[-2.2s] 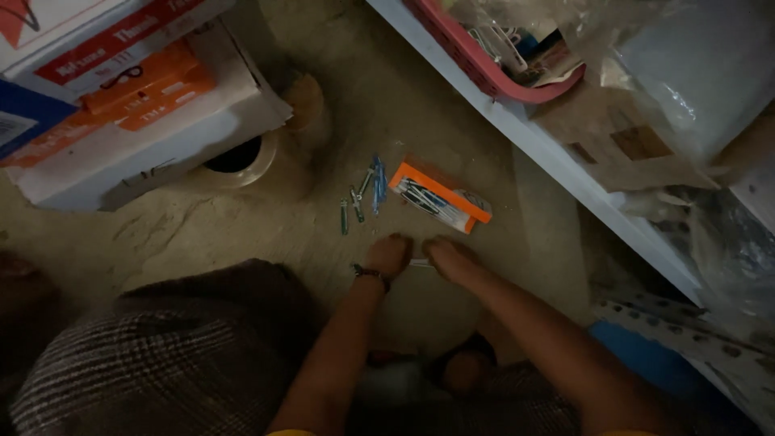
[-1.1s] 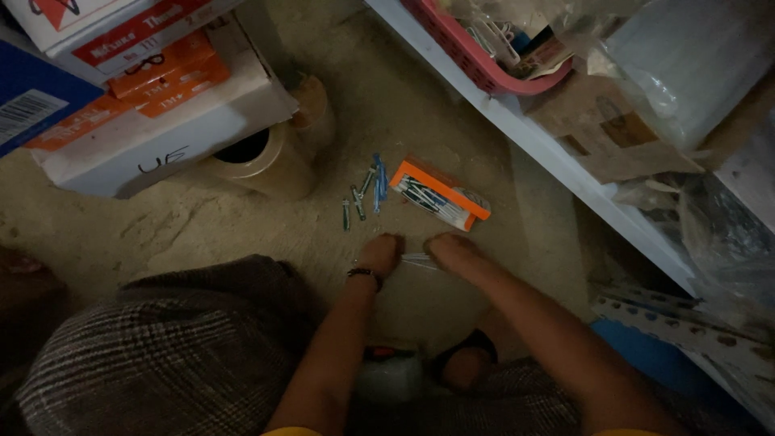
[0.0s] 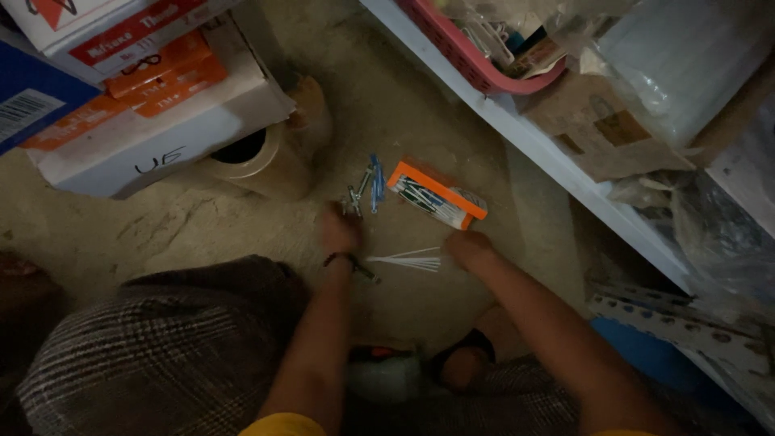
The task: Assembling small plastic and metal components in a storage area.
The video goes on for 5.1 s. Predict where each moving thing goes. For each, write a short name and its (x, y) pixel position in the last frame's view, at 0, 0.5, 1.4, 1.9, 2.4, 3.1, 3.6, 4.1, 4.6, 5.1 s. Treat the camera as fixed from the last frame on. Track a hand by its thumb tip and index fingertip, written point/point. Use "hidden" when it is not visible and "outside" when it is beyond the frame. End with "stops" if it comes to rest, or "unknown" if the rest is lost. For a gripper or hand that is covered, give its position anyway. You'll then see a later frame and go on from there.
green plastic fastener base: hidden hidden (500, 46) outside outside outside outside outside outside outside
white plastic fastener strip: hidden (396, 203) outside outside outside (490, 48) (485, 21) outside outside outside
left hand: (355, 214)/(341, 206) (352, 196)/(348, 206) outside/(483, 10) outside outside outside outside outside outside outside
right hand: (443, 255)/(445, 256) (409, 233)/(405, 230) (512, 84)/(503, 89) (506, 48)/(502, 58) (510, 42)/(511, 46) (471, 119)/(496, 120) (468, 99)/(484, 58) (493, 69)/(498, 38) (500, 32)/(501, 8) (511, 20)/(507, 28)

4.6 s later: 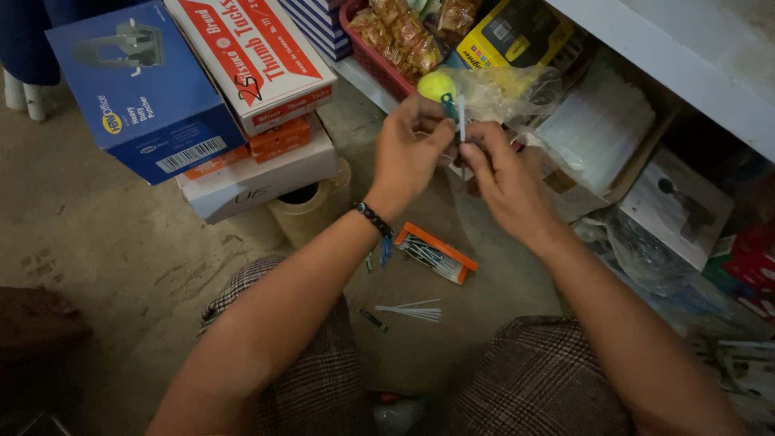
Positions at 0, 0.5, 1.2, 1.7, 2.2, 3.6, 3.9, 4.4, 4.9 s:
green plastic fastener base: (452, 119) (461, 133) (466, 132) (468, 135) (477, 144) (447, 117) (450, 118) (447, 119) (454, 121)
white plastic fastener strip: (461, 124) (464, 128) (467, 130) (470, 135) (479, 136) (448, 117) (451, 118) (445, 117) (450, 120)
left hand: (450, 121)/(445, 118) (457, 130)/(450, 124) (462, 127)/(455, 122) (463, 131)/(458, 121) (470, 142)/(468, 129) (425, 83)/(439, 84) (428, 84)/(443, 84) (420, 90)/(427, 88) (423, 96)/(428, 101)
right hand: (464, 149)/(464, 139) (469, 145)/(467, 148) (473, 141)/(473, 153) (473, 142)/(475, 155) (483, 132)/(482, 145) (469, 153)/(460, 154) (471, 153)/(462, 155) (478, 150)/(473, 144) (483, 151)/(479, 145)

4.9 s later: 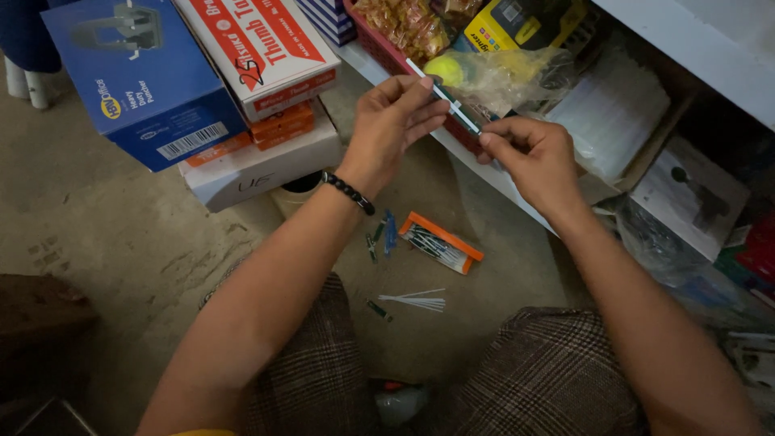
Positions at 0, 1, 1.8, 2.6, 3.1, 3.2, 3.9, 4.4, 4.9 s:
green plastic fastener base: (457, 108) (456, 107) (435, 189) hidden hidden hidden hidden hidden hidden
white plastic fastener strip: (453, 107) (453, 105) (432, 188) hidden hidden hidden hidden hidden hidden
left hand: (425, 81)/(430, 86) (430, 76)/(441, 80) (414, 174)/(414, 182) (423, 256)/(422, 264) (421, 261)/(419, 265) (419, 258)/(420, 264) (385, 259)/(381, 264) (388, 310)/(392, 307) (388, 305)/(388, 303)
right hand: (486, 138)/(482, 132) (483, 137)/(480, 136) (468, 213)/(469, 200) (448, 281)/(448, 280) (441, 283)/(442, 283) (441, 286)/(441, 281) (427, 313)/(424, 310) (428, 316)/(426, 317) (425, 308)/(425, 307)

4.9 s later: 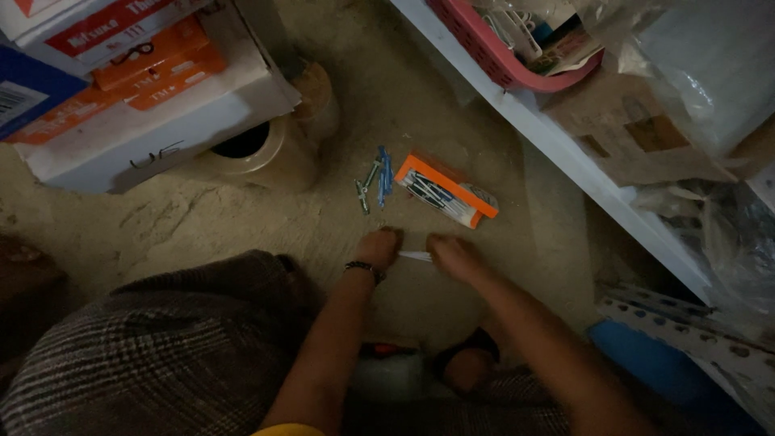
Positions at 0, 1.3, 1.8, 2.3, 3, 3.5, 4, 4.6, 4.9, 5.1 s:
green plastic fastener base: (362, 197) hidden (358, 192) (410, 139) (592, 57) (537, 23) (524, 42) (572, 54) (590, 87) (572, 94)
white plastic fastener strip: hidden (419, 236) (405, 207) (449, 148) (526, 157) (518, 141) (519, 122) (524, 113) (531, 113) (523, 112)
bunch of white plastic strips: (414, 256) (427, 270) stops
left hand: (391, 245)/(392, 242) (362, 195)/(352, 192) (355, 197)/(346, 195) (403, 140)/(403, 143) (505, 15)/(492, 15) outside (484, 3)/(479, 3) (532, 28)/(522, 6) (532, 29)/(526, 9) (519, 16)/(515, 18)
right hand: (433, 251)/(434, 250) (443, 254)/(447, 254) (416, 228)/(420, 223) (460, 178)/(463, 164) (528, 142)/(519, 114) (514, 121)/(506, 100) (522, 111)/(517, 63) (539, 70)/(547, 57) (549, 66)/(554, 54) (538, 67)/(547, 61)

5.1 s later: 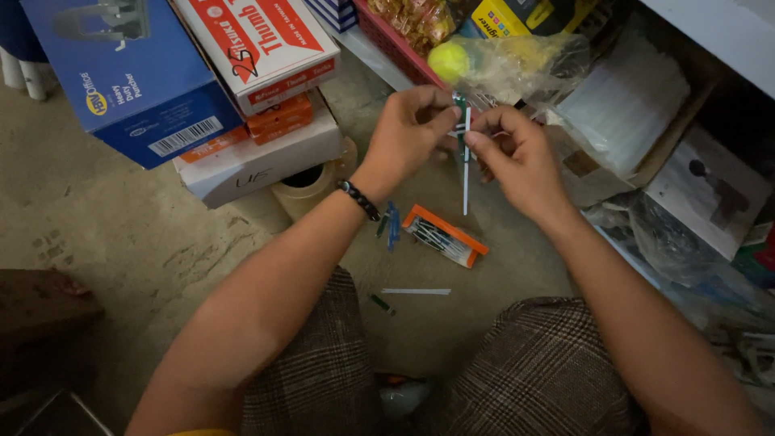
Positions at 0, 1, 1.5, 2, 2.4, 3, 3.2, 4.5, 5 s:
green plastic fastener base: (463, 127) (477, 126) (481, 127) (484, 128) (474, 158) (463, 162) (463, 160) (456, 161) (457, 165)
white plastic fastener strip: (466, 161) (478, 138) (487, 127) (489, 128) (483, 144) (453, 173) (453, 172) (464, 154) (455, 162)
left hand: (458, 112)/(457, 114) (474, 113)/(474, 105) (477, 115)/(476, 107) (480, 116)/(481, 108) (483, 128)/(488, 116) (478, 122)/(485, 139) (479, 123)/(486, 137) (477, 125)/(483, 138) (444, 133)/(437, 134)
right hand: (470, 137)/(476, 134) (486, 123)/(491, 139) (493, 120)/(499, 139) (494, 123)/(497, 141) (508, 114)/(509, 120) (503, 122)/(495, 124) (499, 121)/(490, 123) (504, 110)/(497, 120) (461, 170)/(455, 175)

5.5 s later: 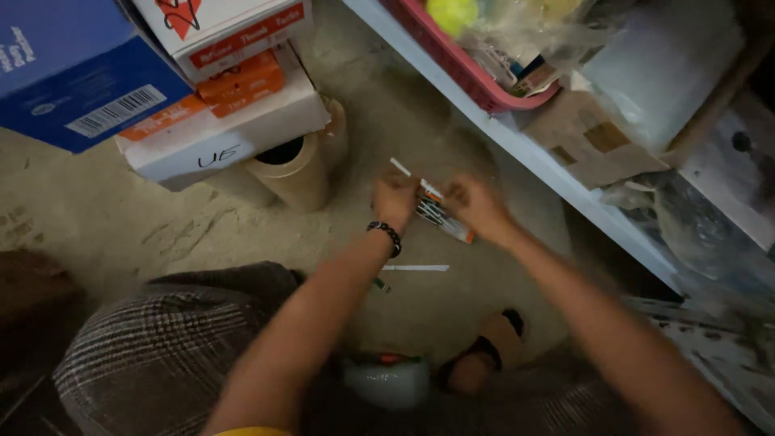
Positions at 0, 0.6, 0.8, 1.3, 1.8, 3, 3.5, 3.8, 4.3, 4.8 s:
white plastic fastener strip: hidden hidden hidden hidden hidden hidden hidden hidden (405, 267) (423, 226)
left hand: (420, 174)/(408, 174) (417, 232)/(411, 234) (417, 226)/(411, 229) (409, 245)/(406, 249) (384, 282)/(386, 273) (390, 260)/(387, 263) (386, 263)/(389, 258) (387, 255)/(384, 253) (375, 225)/(369, 220) (382, 211)/(381, 216)
right hand: (443, 199)/(446, 193) (444, 253)/(438, 240) (442, 251)/(432, 237) (441, 249)/(432, 236) (433, 280)/(430, 275) (436, 271)/(432, 265) (436, 267)/(433, 264) (457, 275)/(454, 268) (432, 278)/(426, 276) (419, 248)/(429, 259)

